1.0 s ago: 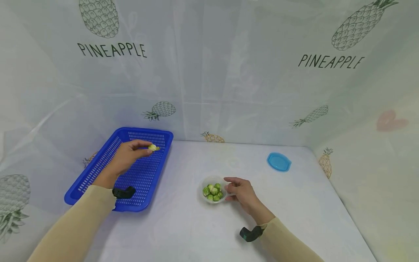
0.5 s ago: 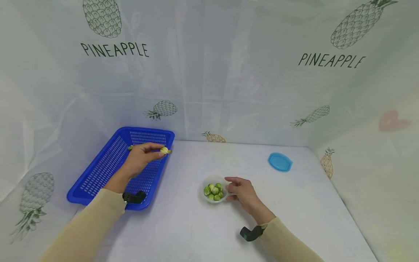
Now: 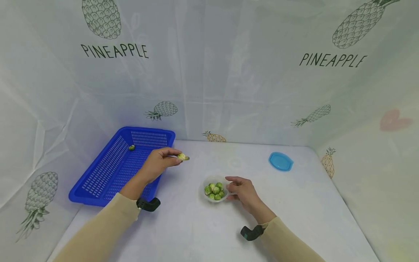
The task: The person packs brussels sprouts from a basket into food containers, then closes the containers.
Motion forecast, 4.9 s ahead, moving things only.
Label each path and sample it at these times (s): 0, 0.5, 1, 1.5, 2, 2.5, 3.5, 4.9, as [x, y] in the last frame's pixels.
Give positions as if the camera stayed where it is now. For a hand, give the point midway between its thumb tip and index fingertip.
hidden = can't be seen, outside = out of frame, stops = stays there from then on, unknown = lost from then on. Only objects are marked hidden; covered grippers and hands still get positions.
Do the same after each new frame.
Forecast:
pale brussels sprout: [183, 156] [197, 168] [207, 175] [210, 178] [210, 180] stops
left hand: [181, 159] [196, 169] [207, 177] [210, 180] [211, 182] [210, 184] [208, 175] [157, 137]

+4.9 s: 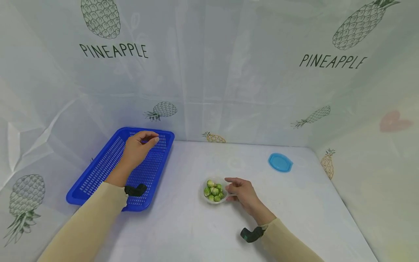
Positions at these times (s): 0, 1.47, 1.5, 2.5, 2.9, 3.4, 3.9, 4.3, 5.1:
green and white brussels sprout: hidden hidden hidden hidden [138, 152] [140, 156] [142, 157] [146, 153] [148, 144]
left hand: [156, 137] [132, 142] [132, 142] [134, 148] [134, 152] [138, 156] [141, 158] [144, 154] [147, 144]

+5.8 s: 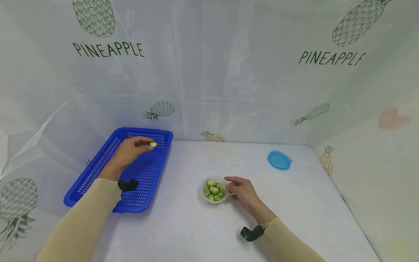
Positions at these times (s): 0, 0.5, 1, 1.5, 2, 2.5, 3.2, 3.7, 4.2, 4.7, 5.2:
green and white brussels sprout: [153, 144] [163, 147] [177, 152] [192, 160] [206, 172] [216, 181] [219, 185] [220, 188] [223, 190] stops
left hand: [151, 145] [162, 148] [175, 153] [191, 162] [206, 174] [217, 182] [221, 187] [221, 189] [213, 183] [202, 183] [203, 186]

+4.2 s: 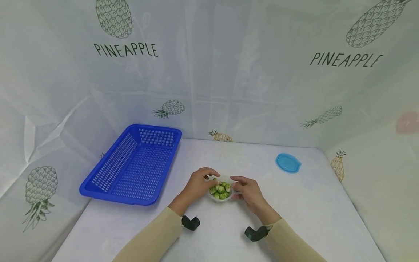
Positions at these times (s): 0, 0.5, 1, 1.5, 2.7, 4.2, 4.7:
light blue plastic lid: [288, 163] [288, 163] [288, 163] [288, 163] [289, 162] [251, 162] [237, 164]
left hand: [220, 181] [209, 181] [210, 184] [210, 185] [211, 185] [213, 186] [215, 187]
right hand: [232, 184] [233, 184] [233, 184] [236, 182] [283, 169] [250, 174] [238, 174]

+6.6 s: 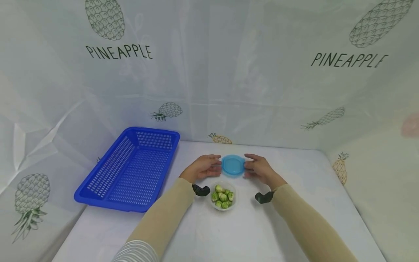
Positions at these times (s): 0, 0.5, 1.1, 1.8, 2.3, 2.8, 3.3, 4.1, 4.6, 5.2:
light blue plastic lid: [233, 165] [228, 164] [222, 176] [222, 192] [223, 192] stops
left hand: [221, 159] [219, 160] [212, 173] [211, 189] [213, 190] stops
right hand: [247, 161] [241, 161] [235, 173] [235, 188] [235, 189] [235, 191] stops

